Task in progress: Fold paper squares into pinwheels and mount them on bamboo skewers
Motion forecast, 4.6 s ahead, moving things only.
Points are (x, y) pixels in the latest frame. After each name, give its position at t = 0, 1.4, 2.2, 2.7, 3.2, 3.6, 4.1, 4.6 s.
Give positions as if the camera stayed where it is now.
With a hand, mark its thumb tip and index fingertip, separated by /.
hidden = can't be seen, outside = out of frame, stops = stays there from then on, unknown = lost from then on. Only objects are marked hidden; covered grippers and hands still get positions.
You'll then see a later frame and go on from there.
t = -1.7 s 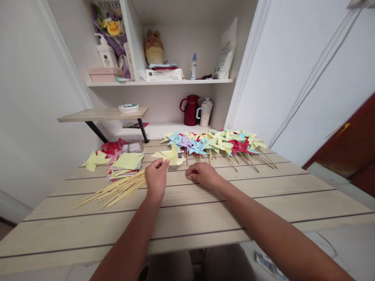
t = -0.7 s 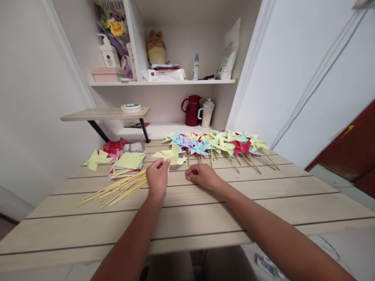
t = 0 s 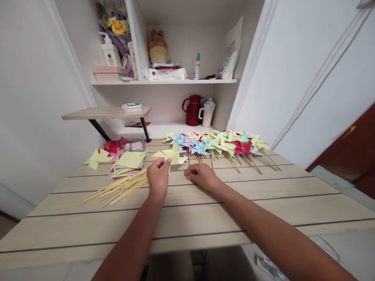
yellow paper pinwheel: (172, 156) (177, 156) (184, 157) (184, 157) (183, 157) (183, 157) (183, 157) (180, 159)
left hand: (171, 159)/(171, 162) (176, 161)/(175, 163) (182, 163)/(182, 166) stops
right hand: (189, 178)/(187, 177) (187, 164)/(187, 166) (189, 163)/(189, 166) (189, 163)/(189, 166) (189, 163)/(188, 166) (189, 164)/(189, 168) (188, 164)/(188, 166) (186, 165)/(185, 169)

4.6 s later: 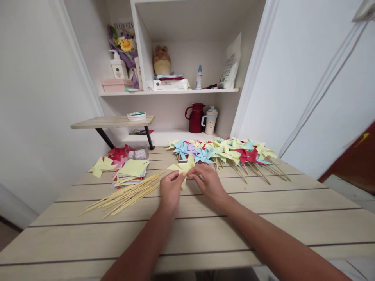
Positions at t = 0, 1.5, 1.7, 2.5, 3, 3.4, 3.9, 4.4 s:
right hand: (190, 174)/(189, 178) (191, 174)/(193, 176) (191, 174)/(193, 176) (191, 173)/(193, 175) (194, 170)/(195, 170) (194, 170)/(193, 171) (188, 174)/(188, 173) (190, 173)/(188, 173)

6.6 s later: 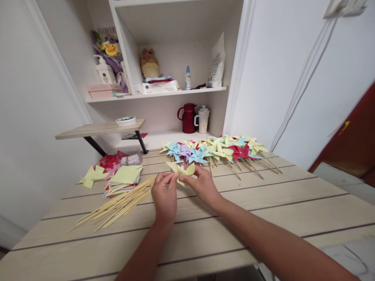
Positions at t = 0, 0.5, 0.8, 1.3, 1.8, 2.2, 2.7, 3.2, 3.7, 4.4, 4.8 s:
yellow paper pinwheel: (183, 172) (183, 173) (178, 172) (179, 172) (180, 172) (177, 172) (181, 173) (179, 180) (181, 172) stops
right hand: (181, 177)/(184, 177) (180, 176)/(183, 174) (180, 177)/(181, 174) (181, 175)/(185, 175) (184, 173)/(188, 173) (183, 174)/(186, 174) (182, 177)/(186, 175) (193, 174)/(187, 179) (182, 176)/(181, 173) (186, 170)/(188, 172) (185, 171)/(191, 175)

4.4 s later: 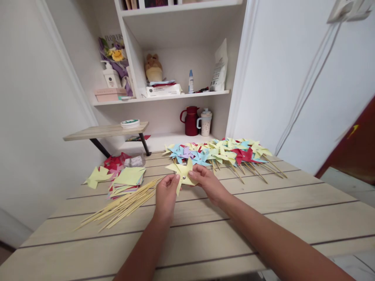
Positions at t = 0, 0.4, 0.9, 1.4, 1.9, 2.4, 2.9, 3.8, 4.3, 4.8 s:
yellow paper pinwheel: (183, 174) (186, 174) (182, 173) (187, 174) (185, 185) (186, 187) (185, 187) (205, 171) (202, 171) (199, 173)
left hand: (181, 175)/(182, 177) (183, 176)/(183, 176) (184, 177)/(182, 178) (185, 179)/(186, 181) (180, 183)/(186, 179) (178, 186)/(184, 185) (180, 184)/(187, 181) (143, 191)/(146, 193) (143, 203)/(144, 205) (138, 206)/(140, 202)
right hand: (189, 172)/(191, 175) (188, 174)/(194, 178) (186, 177)/(189, 178) (186, 178)/(190, 178) (194, 179)/(187, 182) (192, 183)/(186, 186) (195, 182)/(188, 186) (202, 172)/(200, 173) (201, 173)/(198, 175) (200, 175)/(197, 177)

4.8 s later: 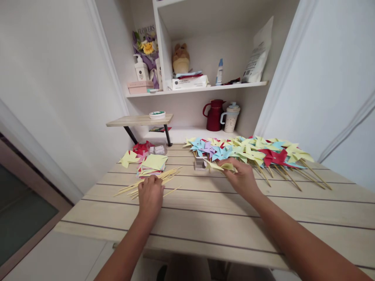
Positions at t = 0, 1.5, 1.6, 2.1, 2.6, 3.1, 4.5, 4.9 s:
yellow paper pinwheel: (221, 166) (238, 149) (235, 150) (226, 163) (215, 174) (212, 179) stops
bamboo skewer: hidden (200, 176) (200, 178) (193, 174) (200, 168) (207, 170) (210, 171) (210, 172)
left hand: (161, 186)/(163, 183) (205, 168)/(206, 169) (206, 168)/(207, 168) (197, 165)/(197, 166) (196, 171)/(202, 163) (203, 172)/(208, 168) (201, 179)/(210, 173) (201, 180)/(210, 174)
right hand: (222, 168)/(219, 169) (233, 153)/(235, 149) (231, 154)/(233, 150) (224, 163)/(223, 163) (231, 168)/(221, 171) (227, 171)/(218, 175) (225, 176)/(218, 176) (224, 176)/(217, 177)

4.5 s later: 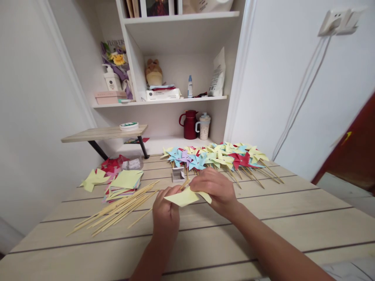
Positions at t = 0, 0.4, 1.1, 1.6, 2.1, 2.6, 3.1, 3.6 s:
yellow paper pinwheel: (186, 197) (185, 197) (187, 195) (187, 194) (182, 184) (165, 183) (162, 181) (157, 177)
bamboo skewer: (184, 185) (185, 186) (187, 188) (184, 188) (182, 202) (170, 209) (171, 204) (172, 194)
small metal pin: hidden hidden hidden hidden (183, 185) (166, 183) (163, 181) (158, 176)
left hand: (176, 196)/(185, 187) (176, 196)/(185, 188) (176, 197)/(185, 190) (176, 194)/(183, 188) (183, 192)/(187, 199) (173, 189)/(172, 187) (169, 187)/(169, 186) (172, 187)/(174, 185)
right hand: (197, 190)/(190, 191) (196, 190)/(190, 192) (196, 187)/(193, 190) (195, 186)/(190, 188) (193, 175)/(190, 162) (185, 191)/(190, 199) (173, 214)/(178, 217) (177, 200)/(182, 208)

